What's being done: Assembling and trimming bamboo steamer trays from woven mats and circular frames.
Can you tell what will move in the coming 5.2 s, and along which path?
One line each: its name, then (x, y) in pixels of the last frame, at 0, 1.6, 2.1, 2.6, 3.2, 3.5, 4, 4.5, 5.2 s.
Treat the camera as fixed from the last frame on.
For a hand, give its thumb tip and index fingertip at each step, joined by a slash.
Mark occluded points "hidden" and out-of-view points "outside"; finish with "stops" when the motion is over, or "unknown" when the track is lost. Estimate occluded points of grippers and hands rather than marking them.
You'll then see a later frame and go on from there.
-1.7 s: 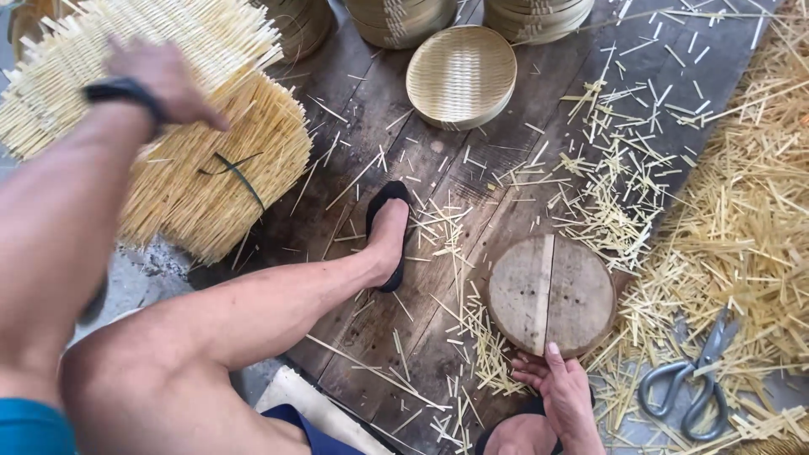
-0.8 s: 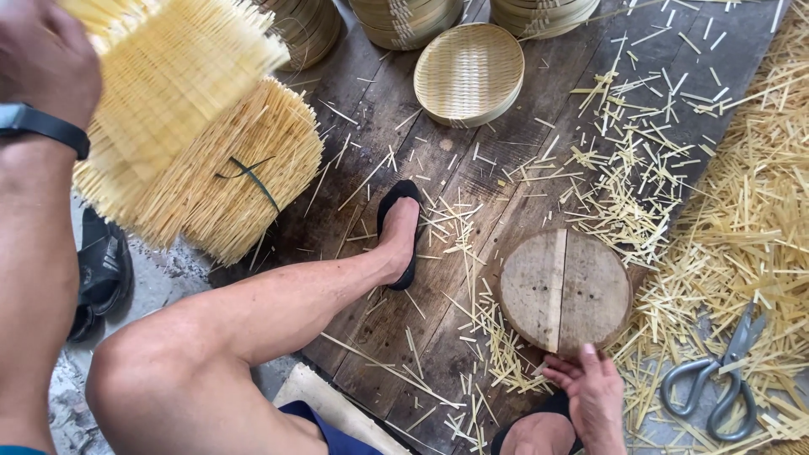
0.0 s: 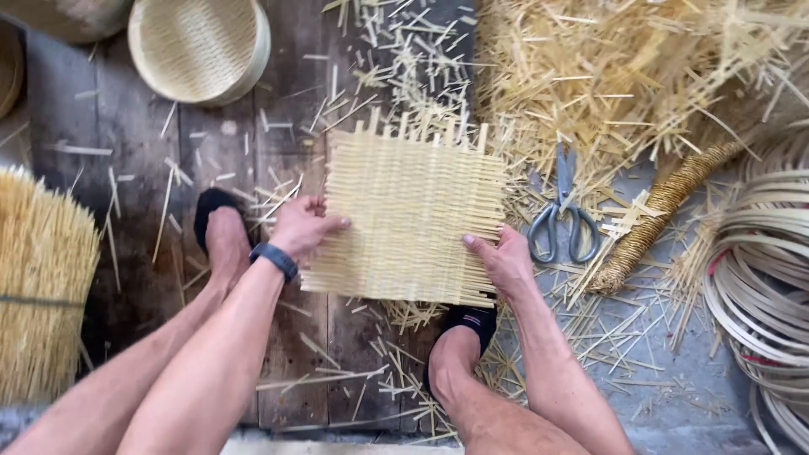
single bamboo hoop: hidden hidden (735, 400) outside (454, 245) (416, 319) (461, 355) (444, 230) (403, 194)
tight bundle of bamboo hoops: hidden outside (703, 371) (683, 371) stops
loose bundle of bamboo hoops: hidden outside (691, 264) stops
right hand: (464, 238)/(467, 226) outside (627, 400)/(680, 398) outside (463, 279)/(484, 240) (410, 267)/(408, 245) (395, 252)/(413, 241) (571, 116)/(532, 158) (475, 192)/(487, 177)

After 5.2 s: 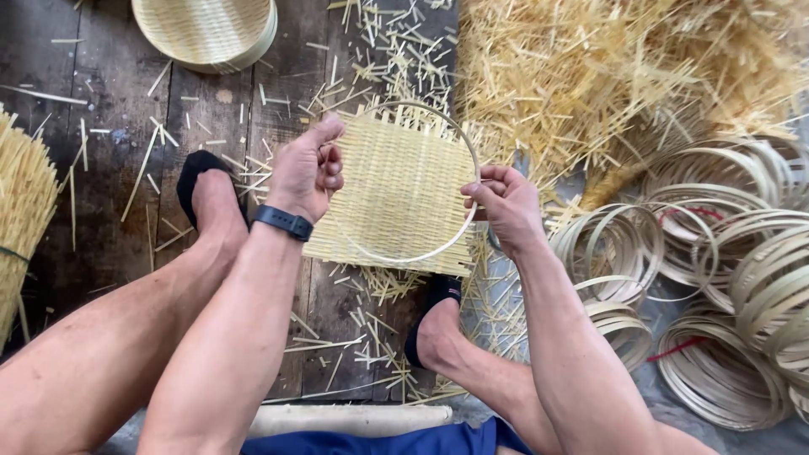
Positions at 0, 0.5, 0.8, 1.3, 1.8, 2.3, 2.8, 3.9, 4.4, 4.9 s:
square woven bamboo mat: (398, 192) (398, 192) (398, 192) (398, 192) (398, 192) (414, 201) (398, 214) (395, 188) (408, 202) (403, 206)
single bamboo hoop: (402, 182) (394, 205) (396, 208) (394, 208) (390, 216) (408, 213) (395, 218) (394, 196) (398, 205) (392, 210)
grey metal scissors: (526, 206) (526, 206) (526, 206) (526, 206) (526, 206) (526, 206) (526, 206) (501, 217) (510, 257) (490, 244)
left hand: (336, 124)/(339, 137) (337, 191)/(337, 176) (336, 192)/(333, 179) (342, 196)/(337, 189) (348, 182)/(340, 173) (399, 153)/(406, 155) (405, 154)/(388, 175) (428, 199)/(383, 159) (411, 241)/(429, 189) (411, 238)/(398, 174)
right hand: (466, 184)/(473, 174) (454, 205)/(457, 201) (456, 209)/(457, 206) (453, 209)/(459, 206) (440, 210)/(452, 198) (361, 256)/(371, 209) (426, 158)/(421, 169) (487, 248)/(499, 244) (485, 269)/(492, 284) (475, 261)/(491, 263)

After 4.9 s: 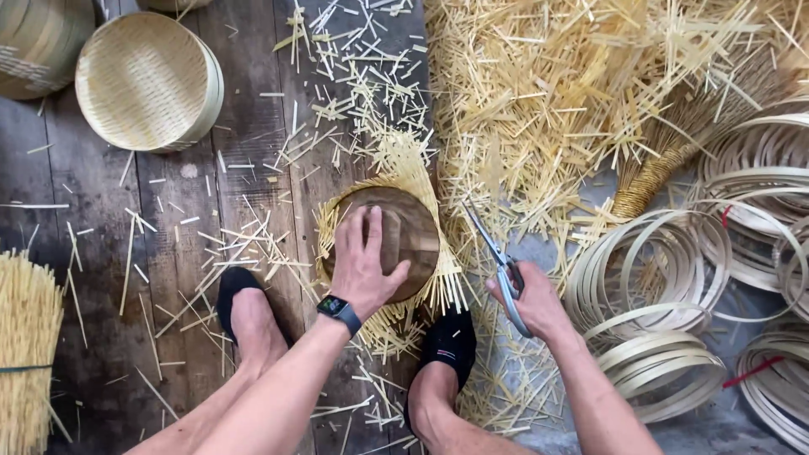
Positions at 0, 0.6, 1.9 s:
grey metal scissors: (501, 268) (467, 252) (476, 227)
left hand: (409, 269)/(379, 205) (398, 250)/(384, 200) (395, 278)/(411, 217)
right hand: (488, 284)/(512, 281) (470, 269)/(494, 277) (502, 230)/(511, 228)

